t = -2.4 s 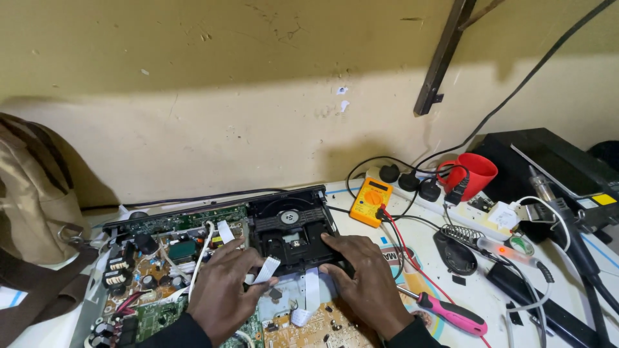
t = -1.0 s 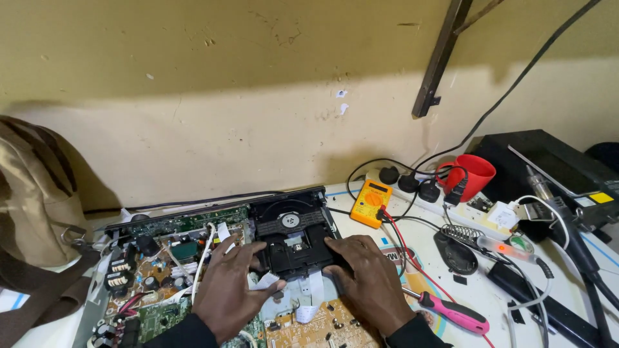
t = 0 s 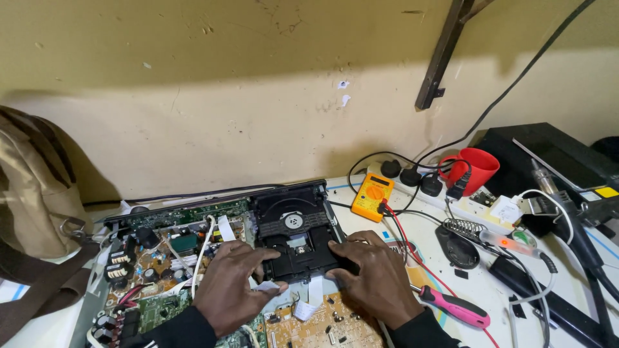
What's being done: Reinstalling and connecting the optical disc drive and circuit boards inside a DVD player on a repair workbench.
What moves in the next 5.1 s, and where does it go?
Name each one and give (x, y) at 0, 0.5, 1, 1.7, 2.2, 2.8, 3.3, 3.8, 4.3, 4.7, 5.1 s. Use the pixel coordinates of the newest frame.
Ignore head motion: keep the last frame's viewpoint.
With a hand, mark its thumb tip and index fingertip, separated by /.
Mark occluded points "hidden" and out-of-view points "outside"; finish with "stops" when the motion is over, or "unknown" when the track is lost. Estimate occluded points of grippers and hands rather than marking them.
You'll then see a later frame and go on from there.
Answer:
black optical disc drive: (296, 239) (295, 236) (291, 235) (290, 232) stops
left hand: (284, 291)/(279, 253) (284, 282)/(277, 251) (283, 278)/(275, 249) (280, 274)/(272, 246) (274, 281)/(267, 236) (262, 284)/(258, 233) (277, 277)/(260, 232) (273, 277)/(259, 235) (270, 279)/(260, 236) (279, 271)/(256, 229) (282, 278)/(254, 227)
right hand: (323, 270)/(332, 242) (324, 270)/(330, 241) (323, 268)/(327, 238) (326, 263)/(325, 234) (335, 262)/(323, 233) (335, 260)/(325, 238) (334, 261)/(325, 238) (341, 259)/(325, 244) (342, 262)/(326, 247) (334, 259)/(325, 241) (333, 257)/(324, 241)

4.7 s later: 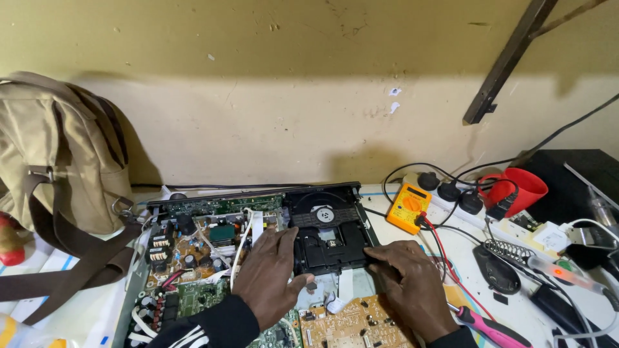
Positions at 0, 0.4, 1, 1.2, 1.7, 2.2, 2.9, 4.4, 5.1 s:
black optical disc drive: (327, 233) (328, 234) (324, 231) (324, 230) (323, 224) (328, 226) (331, 227) (325, 256) (332, 254)
open DVD player chassis with circuit boards: (271, 276) (271, 276) (271, 276) (271, 276) (271, 276) (271, 276) (273, 264) (261, 284) (263, 279)
left hand: (319, 273)/(295, 229) (320, 280)/(294, 226) (287, 182)/(267, 194) (282, 175)/(284, 187) (283, 163)/(277, 188) (290, 227)/(282, 227) (282, 222)/(291, 205) (278, 247)/(288, 235) (285, 248)/(295, 233)
right hand: (374, 267)/(366, 248) (373, 266)/(365, 249) (373, 264)/(367, 246) (368, 265)/(362, 249) (379, 257)/(373, 244) (377, 260)/(370, 245) (373, 259)/(370, 238) (316, 337)/(312, 319) (383, 320)/(394, 324)

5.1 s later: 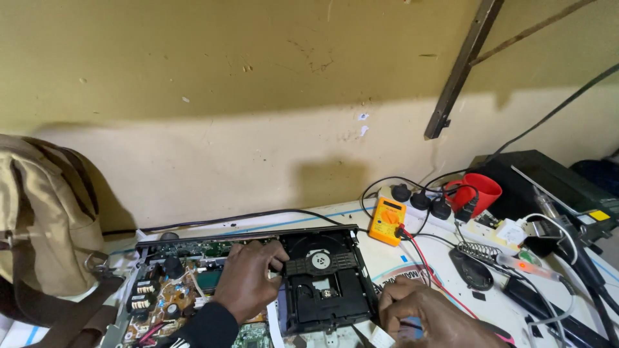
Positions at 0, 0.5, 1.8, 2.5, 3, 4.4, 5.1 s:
left hand: (277, 280)/(286, 264) (280, 279)/(286, 243) (270, 278)/(278, 243) (276, 274)/(286, 264) (282, 272)/(288, 264) (284, 272)/(285, 264) (273, 277)/(282, 265)
right hand: (384, 341)/(395, 343) (345, 250)/(350, 249) (344, 260)/(341, 250) (343, 259)/(340, 256) (343, 259)/(343, 253) (347, 262)/(345, 244) (352, 267)/(347, 258)

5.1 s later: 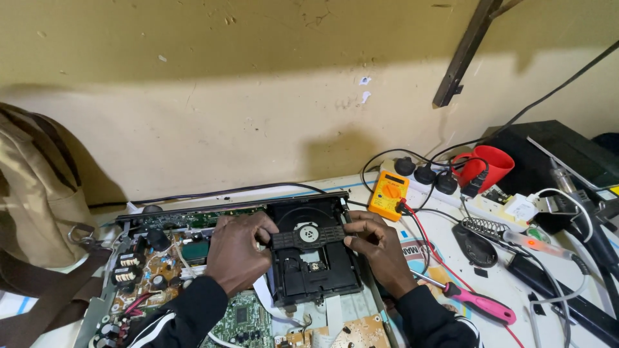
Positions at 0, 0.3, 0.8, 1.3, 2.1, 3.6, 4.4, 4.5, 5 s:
left hand: (265, 250)/(274, 238) (267, 250)/(275, 236) (264, 252)/(274, 236) (275, 244)/(277, 232) (260, 252)/(267, 219) (266, 247)/(260, 212) (258, 251)/(270, 231) (258, 251)/(271, 234) (263, 253)/(278, 231)

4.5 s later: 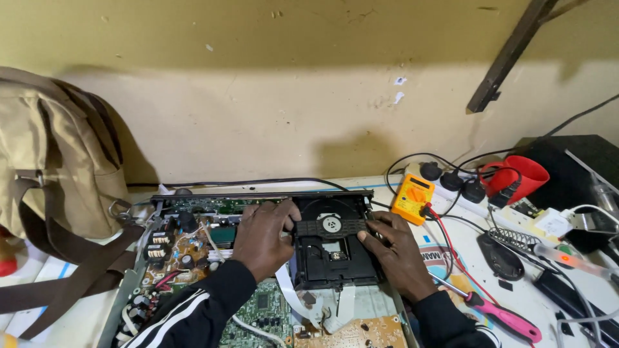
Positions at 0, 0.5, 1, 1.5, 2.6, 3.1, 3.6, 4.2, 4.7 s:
black optical disc drive: (334, 243) (335, 241) (335, 240) (334, 241) (334, 240) (334, 240) (333, 241) (337, 221) (338, 220)
open DVD player chassis with circuit boards: (273, 276) (273, 276) (273, 276) (273, 276) (273, 276) (273, 276) (272, 271) (278, 254) (276, 248)
left hand: (282, 241)/(296, 226) (287, 243)/(302, 223) (292, 239)/(302, 206) (291, 237)/(295, 204) (287, 238)/(291, 209) (281, 238)/(293, 208) (280, 239)/(298, 210) (291, 213)/(302, 190) (296, 208)/(307, 192)
right hand: (362, 235)/(363, 225) (364, 231)/(364, 222) (362, 227)/(363, 212) (361, 228)/(364, 211) (358, 230)/(361, 224) (357, 230)/(361, 222) (358, 230)/(363, 228) (362, 205)/(366, 206) (367, 208)/(367, 201)

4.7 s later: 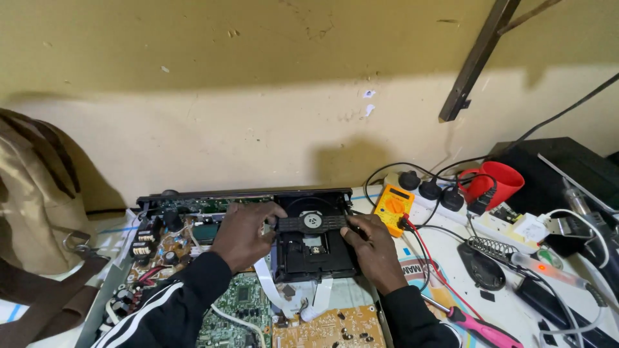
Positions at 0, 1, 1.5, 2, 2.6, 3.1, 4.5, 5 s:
left hand: (270, 229)/(282, 211) (265, 238)/(283, 214) (267, 238)/(286, 214) (271, 235)/(286, 215) (270, 237)/(284, 213) (269, 240)/(278, 201) (277, 231)/(285, 220) (268, 223)/(270, 219)
right hand: (343, 226)/(344, 217) (344, 226)/(345, 216) (344, 227)/(345, 216) (318, 244)/(330, 221) (299, 282)/(306, 256) (304, 281)/(297, 257) (311, 277)/(294, 255) (334, 222)/(341, 209)

